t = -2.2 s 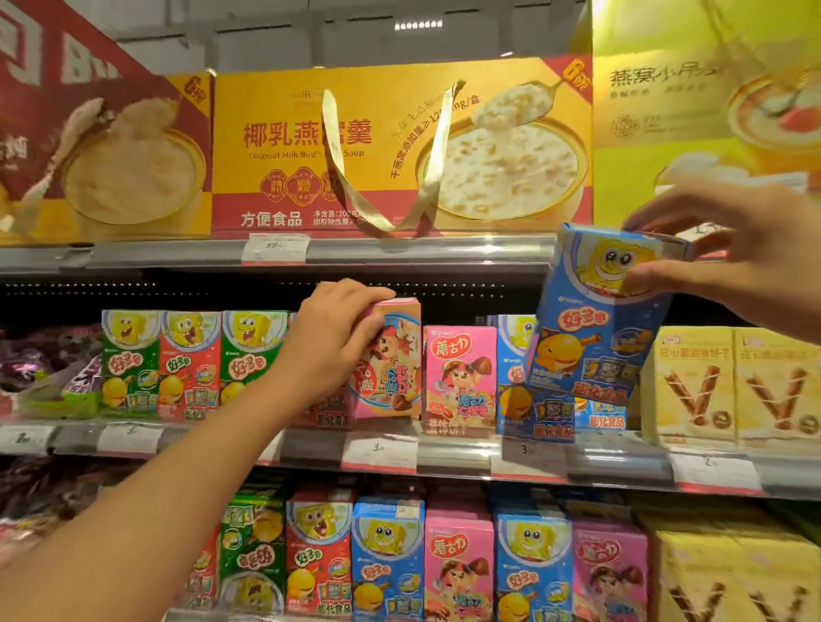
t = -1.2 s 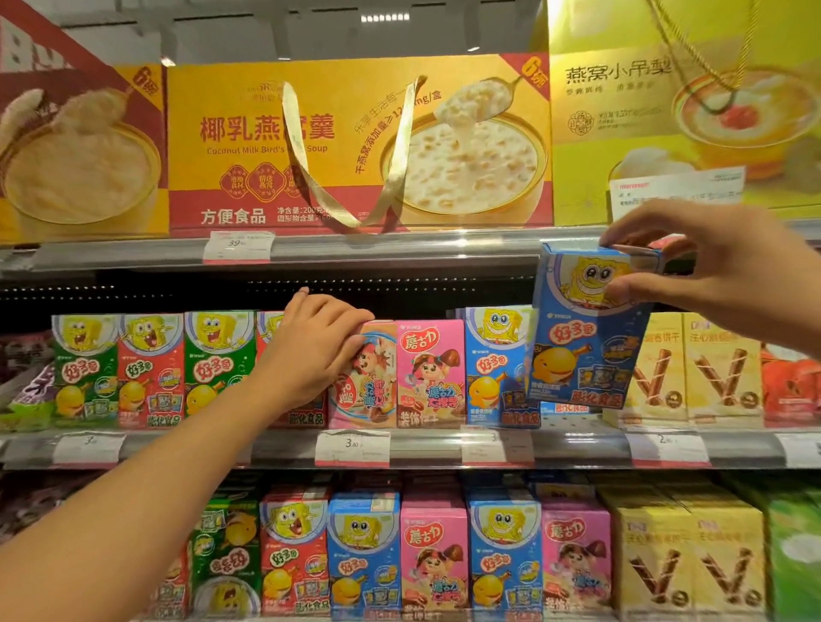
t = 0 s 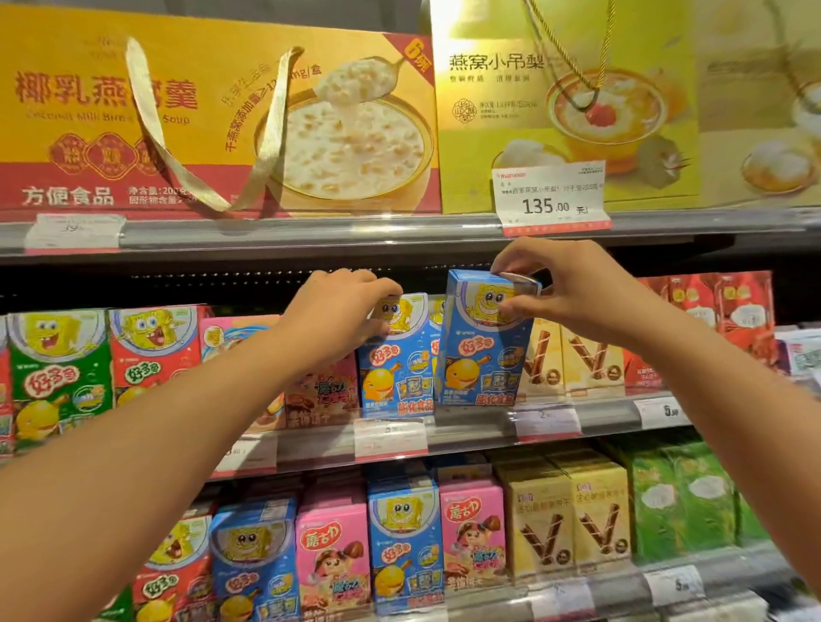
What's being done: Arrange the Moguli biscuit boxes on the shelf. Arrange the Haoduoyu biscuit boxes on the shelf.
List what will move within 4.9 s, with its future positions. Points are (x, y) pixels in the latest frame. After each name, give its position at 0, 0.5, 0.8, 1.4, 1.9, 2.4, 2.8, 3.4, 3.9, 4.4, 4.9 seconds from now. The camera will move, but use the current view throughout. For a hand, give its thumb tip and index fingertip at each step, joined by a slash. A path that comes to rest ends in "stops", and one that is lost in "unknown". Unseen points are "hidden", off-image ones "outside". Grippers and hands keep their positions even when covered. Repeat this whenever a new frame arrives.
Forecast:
blue Haoduoyu biscuit box: (485, 339) (475, 334) (468, 336) (466, 346) stops
pink Moguli biscuit box: (473, 532) (473, 532) (473, 532) (473, 532) (473, 532) (473, 532) (473, 532) (472, 536) (489, 537) (453, 570) (308, 600)
blue Haoduoyu biscuit box: (254, 564) (254, 564) (254, 564) (254, 564) (254, 564) (254, 564) (254, 564) (254, 564) (286, 587) (267, 570) outside
left hand: (392, 321)/(403, 283) (388, 318)/(399, 280) (388, 319)/(397, 280) (391, 319)/(400, 281) (452, 323)/(461, 277) (458, 330)/(461, 280) (417, 421)/(418, 388) (359, 508)/(358, 449) (284, 540)/(295, 502) (251, 575)/(253, 521) outside
right hand: (503, 307)/(499, 272) (486, 300)/(481, 269) (476, 299)/(471, 270) (472, 313)/(469, 283) (520, 306)/(504, 286) (524, 320)/(511, 295) (534, 416)/(522, 398) (473, 526)/(465, 490) (500, 529)/(484, 482) (466, 562)/(452, 511) (318, 581)/(324, 538)

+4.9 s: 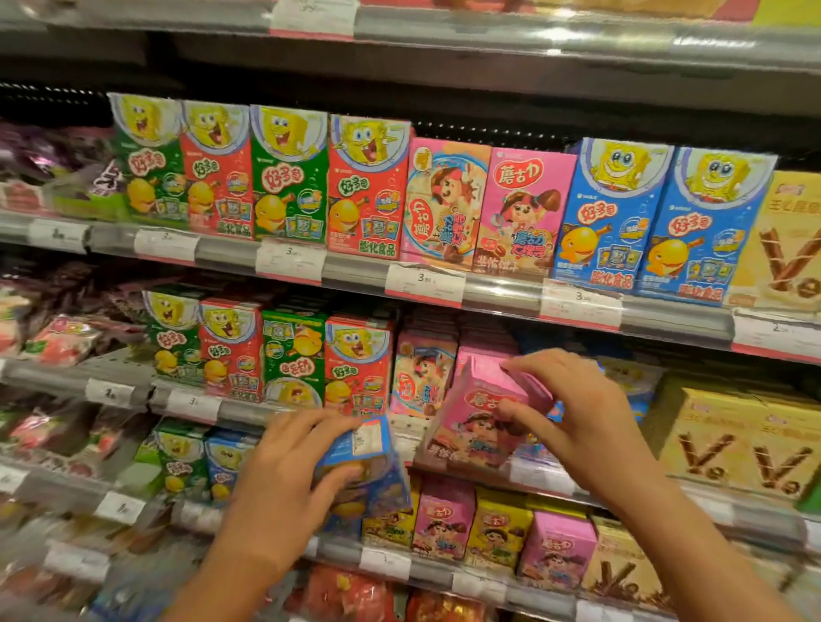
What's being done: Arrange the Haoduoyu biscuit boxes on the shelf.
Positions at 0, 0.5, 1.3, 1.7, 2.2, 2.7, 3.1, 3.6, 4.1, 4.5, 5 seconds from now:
pink Moguli biscuit box: (482, 417) (414, 385) stops
blue Haoduoyu biscuit box: (366, 469) (311, 507) (370, 510) (526, 557) (690, 451) (656, 422) (639, 422) (634, 420) stops
left hand: (354, 470)/(358, 421) (313, 499)/(315, 451) (376, 498)/(378, 450) (539, 534)/(533, 484) (571, 421)/(572, 367) (557, 421)/(560, 370) (556, 420)/(559, 370) (553, 422)/(557, 371) (557, 420)/(559, 370) (560, 419)/(564, 368) (486, 494)/(465, 461)
right hand: (501, 405)/(506, 374) (424, 386)/(422, 357) (431, 482)/(436, 443) (538, 559)/(543, 490) (711, 459)/(726, 405) (671, 426)/(683, 378) (658, 417)/(669, 378) (660, 395)/(655, 361) (654, 390)/(652, 360) (661, 413)/(668, 369) (589, 554)/(581, 511)

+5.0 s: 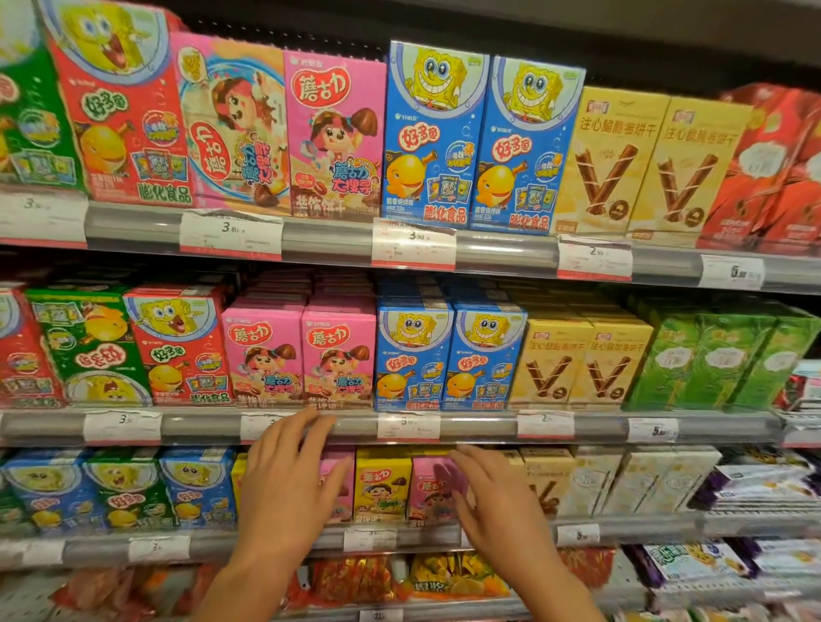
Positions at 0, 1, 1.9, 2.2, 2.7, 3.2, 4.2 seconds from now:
pink Moguli biscuit box: (434, 489) (426, 491) (411, 556) (388, 556) (304, 528) (238, 492) (250, 490)
yellow Moguli biscuit box: (241, 477) (241, 477) (263, 489) (268, 488) (212, 536) (116, 587) (150, 591)
left hand: (344, 458)/(328, 426) (330, 480)/(315, 426) (265, 520)/(267, 473) (251, 512)/(267, 468) (202, 552)/(209, 498) (122, 591)/(130, 533) (158, 577)/(168, 527)
right hand: (453, 490)/(447, 451) (452, 526)/(440, 482) (423, 561)/(418, 518) (393, 563)/(391, 518) (316, 531)/(315, 490) (245, 483)/(246, 453) (261, 511)/(257, 467)

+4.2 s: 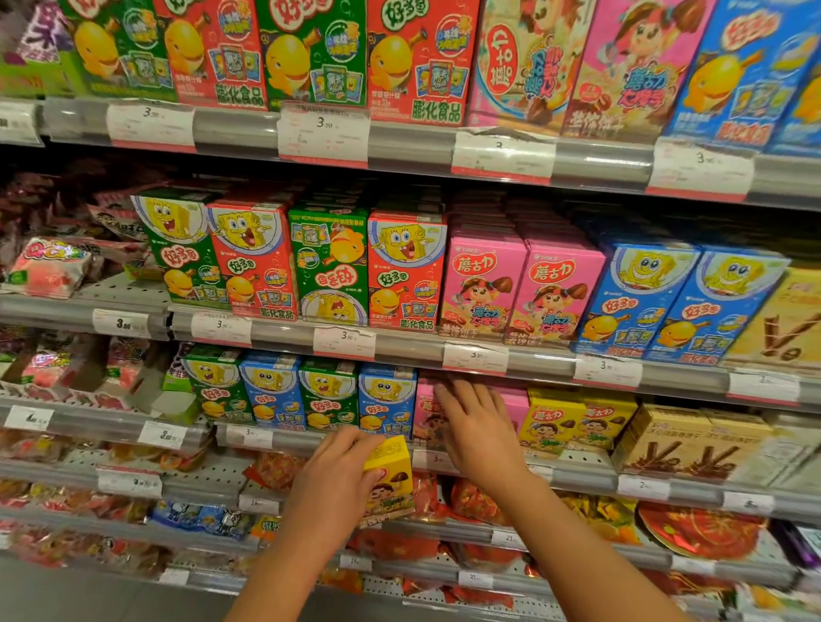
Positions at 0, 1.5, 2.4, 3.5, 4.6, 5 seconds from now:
yellow Moguli biscuit box: (385, 481) (612, 439) (598, 432) (590, 434) (618, 439) (618, 439)
left hand: (384, 471)/(385, 432) (549, 414)/(543, 395) (561, 419)/(557, 387) (556, 421)/(555, 395) (324, 396)/(312, 351) (283, 393)/(257, 333)
right hand: (449, 432)/(442, 393) (651, 452)/(650, 422) (635, 435)/(634, 410) (639, 443)/(633, 413) (517, 440)/(516, 377) (481, 435)/(478, 393)

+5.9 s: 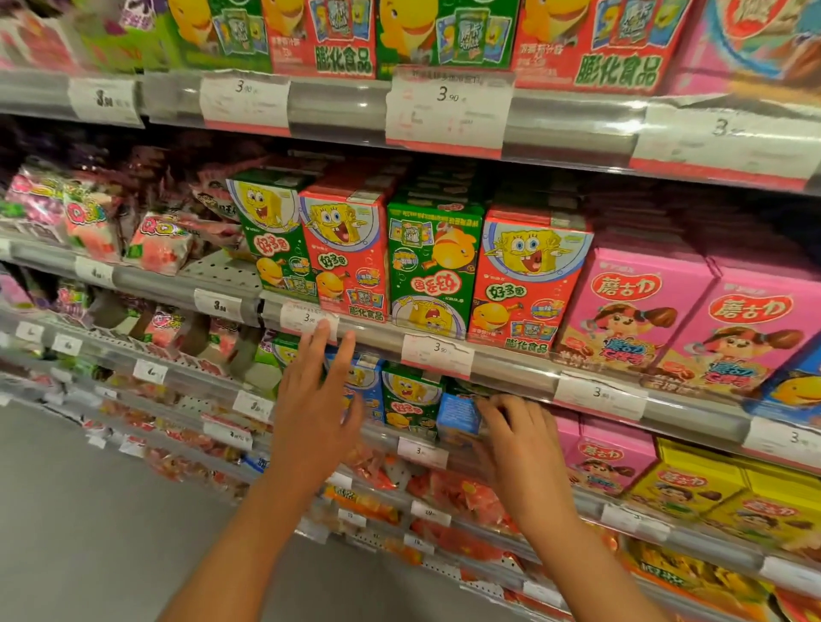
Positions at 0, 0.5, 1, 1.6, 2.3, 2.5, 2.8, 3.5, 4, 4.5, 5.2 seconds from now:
blue Haoduoyu biscuit box: (462, 419) (460, 421) (394, 452) (279, 405) (285, 373) (291, 376) (298, 372) (301, 364) stops
green Haoduoyu biscuit box: (287, 359) (287, 359) (304, 371) (216, 383) (186, 397) (195, 393) (198, 395) (241, 419) (331, 470) (402, 480) (429, 475)
left hand: (360, 393)/(349, 333) (309, 398)/(305, 351) (292, 387)/(289, 352) (185, 391)/(185, 352) (157, 404)/(154, 365) (168, 401)/(166, 362) (172, 401)/(170, 363) (221, 420)/(227, 382) (301, 404)/(317, 378) (343, 374)/(349, 348) (301, 371)/(293, 340)
right hand: (484, 452)/(486, 408) (473, 445)/(476, 403) (391, 457)/(412, 417) (283, 424)/(279, 376) (296, 385)/(292, 347) (303, 394)/(296, 353) (312, 390)/(307, 354) (257, 410)/(279, 376) (338, 470)/(347, 421) (402, 484)/(427, 433) (433, 477)/(453, 428)

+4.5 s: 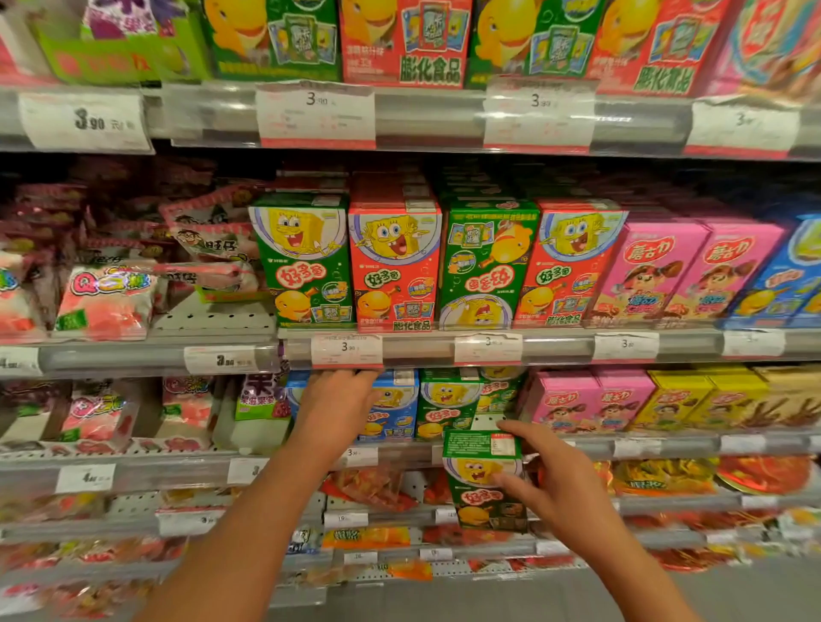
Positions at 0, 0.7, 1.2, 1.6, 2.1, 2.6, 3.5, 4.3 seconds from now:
green Haoduoyu biscuit box: (485, 478) (505, 465) (515, 444) (526, 420) (518, 410) (519, 407) (531, 408) (506, 405)
left hand: (374, 398)/(370, 371) (325, 410)/(307, 379) (329, 411)/(312, 379) (367, 424)/(364, 394) (451, 420)/(469, 373) (440, 437)/(461, 387) (432, 418)/(445, 389) (441, 393)/(447, 359)
right hand: (491, 481)/(496, 425) (513, 464)/(516, 413) (529, 444)/(531, 402) (543, 433)/(549, 389) (533, 424)/(543, 384) (535, 414)/(543, 376) (549, 417)/(560, 378) (526, 419)/(532, 379)

